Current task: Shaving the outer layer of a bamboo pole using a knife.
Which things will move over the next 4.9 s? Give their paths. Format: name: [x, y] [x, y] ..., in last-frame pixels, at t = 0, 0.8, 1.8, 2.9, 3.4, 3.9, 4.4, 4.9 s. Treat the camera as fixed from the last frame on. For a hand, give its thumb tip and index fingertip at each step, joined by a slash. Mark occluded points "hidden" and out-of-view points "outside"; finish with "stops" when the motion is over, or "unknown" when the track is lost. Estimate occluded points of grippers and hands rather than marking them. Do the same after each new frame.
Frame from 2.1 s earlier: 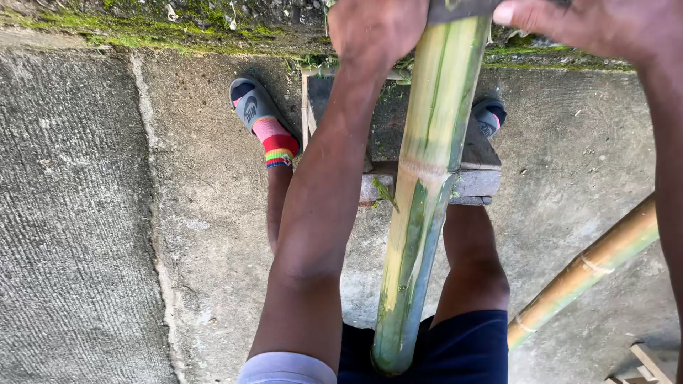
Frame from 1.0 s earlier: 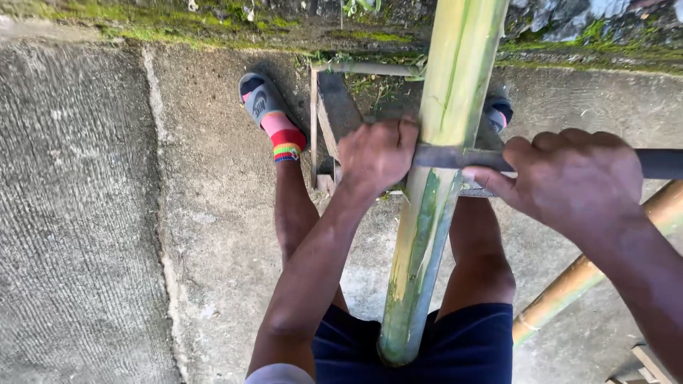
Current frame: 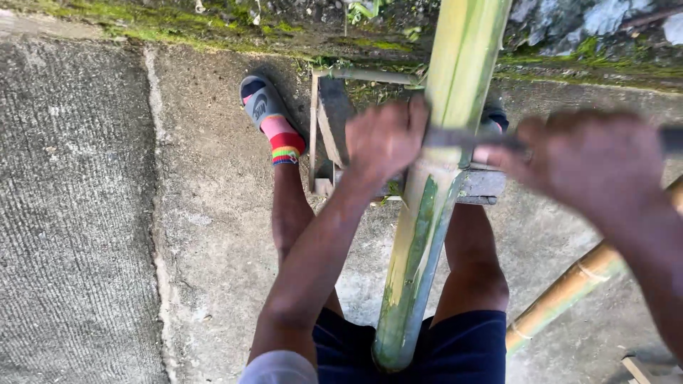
long knife with black handle: [496, 141] [493, 146] [496, 21] outside [502, 23] [491, 11] [484, 2] [514, 32]
left hand: [418, 100]/[408, 119] [415, 108]/[413, 127] outside/[414, 17] outside [437, 13]/[422, 47] [448, 6]/[428, 23] outside/[432, 25] [441, 34]/[429, 55]
right hand: [496, 161]/[558, 147] [498, 168]/[557, 155] [509, 56]/[555, 56] outside [509, 49]/[552, 22] [509, 43]/[519, 14] [503, 43]/[516, 9] [523, 54]/[582, 32]

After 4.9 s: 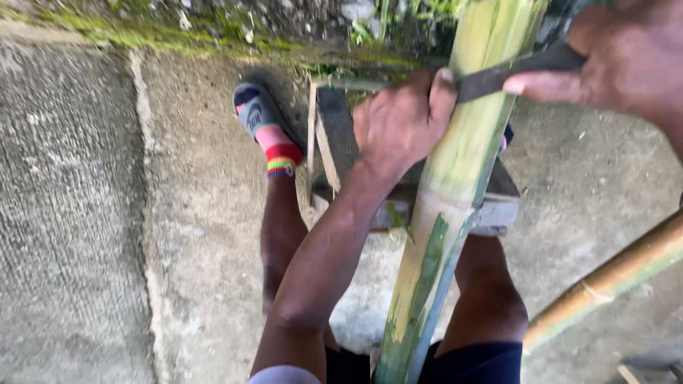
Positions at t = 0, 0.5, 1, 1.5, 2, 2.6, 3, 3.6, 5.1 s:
long knife with black handle: [518, 69] [510, 34] [518, 57] [495, 174] [508, 41] [518, 74] [498, 122] [514, 88] [480, 211]
left hand: [444, 73]/[430, 89] [443, 39]/[429, 67] [448, 65]/[435, 86] [430, 162]/[413, 169] [455, 30]/[431, 51] [449, 73]/[427, 91] [433, 104]/[408, 112] [453, 70]/[421, 86] [407, 193]/[396, 204]
right hand: [526, 89]/[586, 68] [526, 93]/[572, 67] [524, 80]/[584, 47] [499, 202]/[567, 182] [520, 96]/[574, 83] [514, 103]/[574, 82] [486, 140]/[566, 131] [506, 110]/[576, 104] [468, 229]/[541, 228]

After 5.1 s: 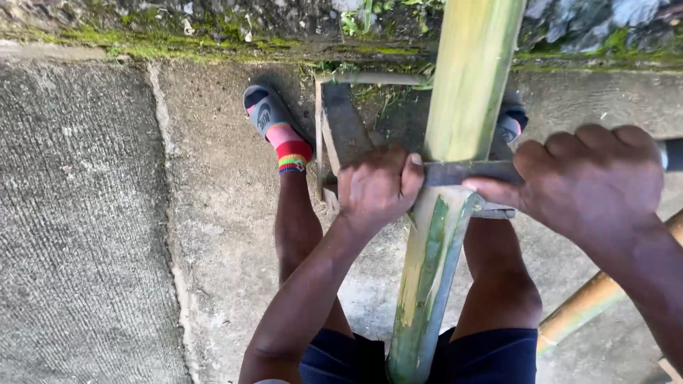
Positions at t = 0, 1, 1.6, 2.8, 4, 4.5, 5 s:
long knife with black handle: [491, 171] [501, 146] [480, 8] hidden [476, 35] [501, 155] [516, 38]
left hand: [413, 155]/[403, 169] [432, 120]/[416, 131] unknown
right hand: [478, 191]/[559, 185] [497, 162]/[572, 152] [513, 90]/[585, 73] [527, 58]/[559, 42] [499, 44]/[513, 32] [506, 195]/[591, 184] [512, 67]/[533, 44]

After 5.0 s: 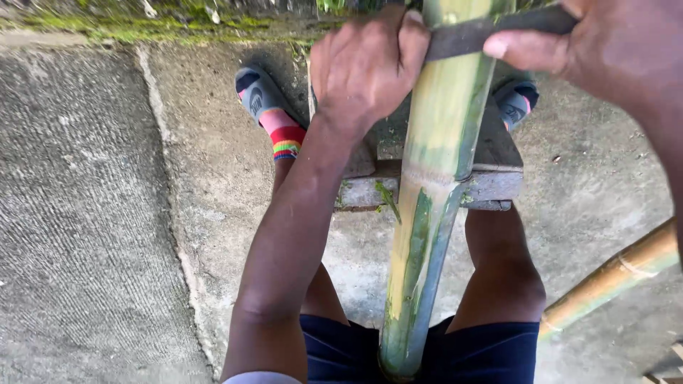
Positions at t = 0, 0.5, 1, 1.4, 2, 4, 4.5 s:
long knife with black handle: [496, 27] [479, 127] [466, 210] [469, 222] [480, 203] [463, 60] [475, 113]
left hand: [412, 18]/[401, 29] outside [385, 189]/[365, 202] [390, 205]/[370, 222] [412, 185]/[390, 192] [431, 45]/[391, 52] [415, 87]/[375, 113]
right hand: [494, 59]/[521, 30] [454, 92]/[479, 84] [436, 220]/[495, 215] [434, 234]/[490, 219] [456, 216]/[503, 199] [473, 96]/[512, 74] [465, 129]/[512, 127]

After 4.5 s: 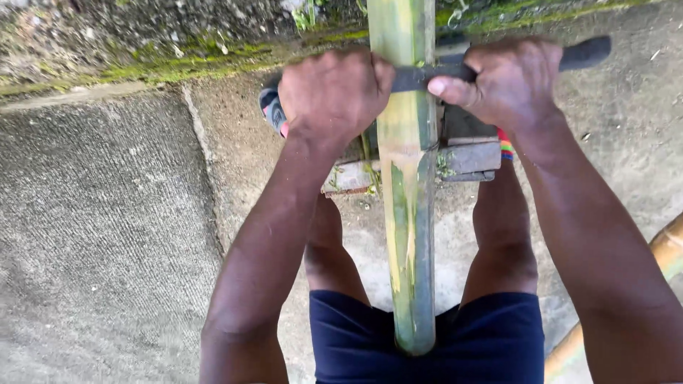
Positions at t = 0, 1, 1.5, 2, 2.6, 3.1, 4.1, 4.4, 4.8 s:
long knife with black handle: [438, 73] outside [438, 68] [418, 8] [448, 97] [430, 15] hidden hidden [442, 27]
left hand: [375, 55]/[352, 82] outside/[340, 2] [370, 50]/[353, 72] unknown
right hand: [434, 89]/[486, 85] [426, 25]/outside [433, 90]/[492, 74] [435, 47]/[496, 25] [442, 113]/[493, 107] [446, 54]/[496, 33] unknown

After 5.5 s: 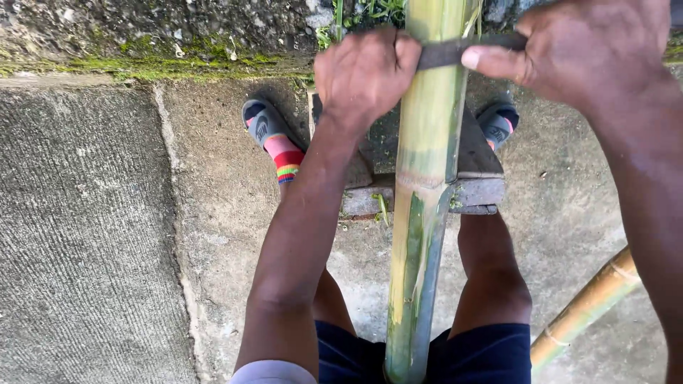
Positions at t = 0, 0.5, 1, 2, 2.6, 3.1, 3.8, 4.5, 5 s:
long knife with black handle: [470, 47] [474, 105] [455, 314] [464, 307] [455, 343] [460, 349] [456, 171] [457, 211] [445, 327]
left hand: [401, 33]/[388, 53] [395, 87]/[379, 101] [394, 294]/[382, 304] [406, 276]/[395, 280] [392, 312]/[382, 317] [396, 318]/[390, 324] [416, 175]/[377, 170] [417, 226]/[386, 196] [414, 331]/[387, 316]
right hand: [474, 75]/[542, 44] [471, 124]/[536, 104] [435, 324]/[475, 314] [445, 300]/[486, 292] [438, 346]/[476, 328] [444, 352]/[482, 339] [461, 183]/[494, 181] [450, 219]/[493, 218] [445, 330]/[477, 334]

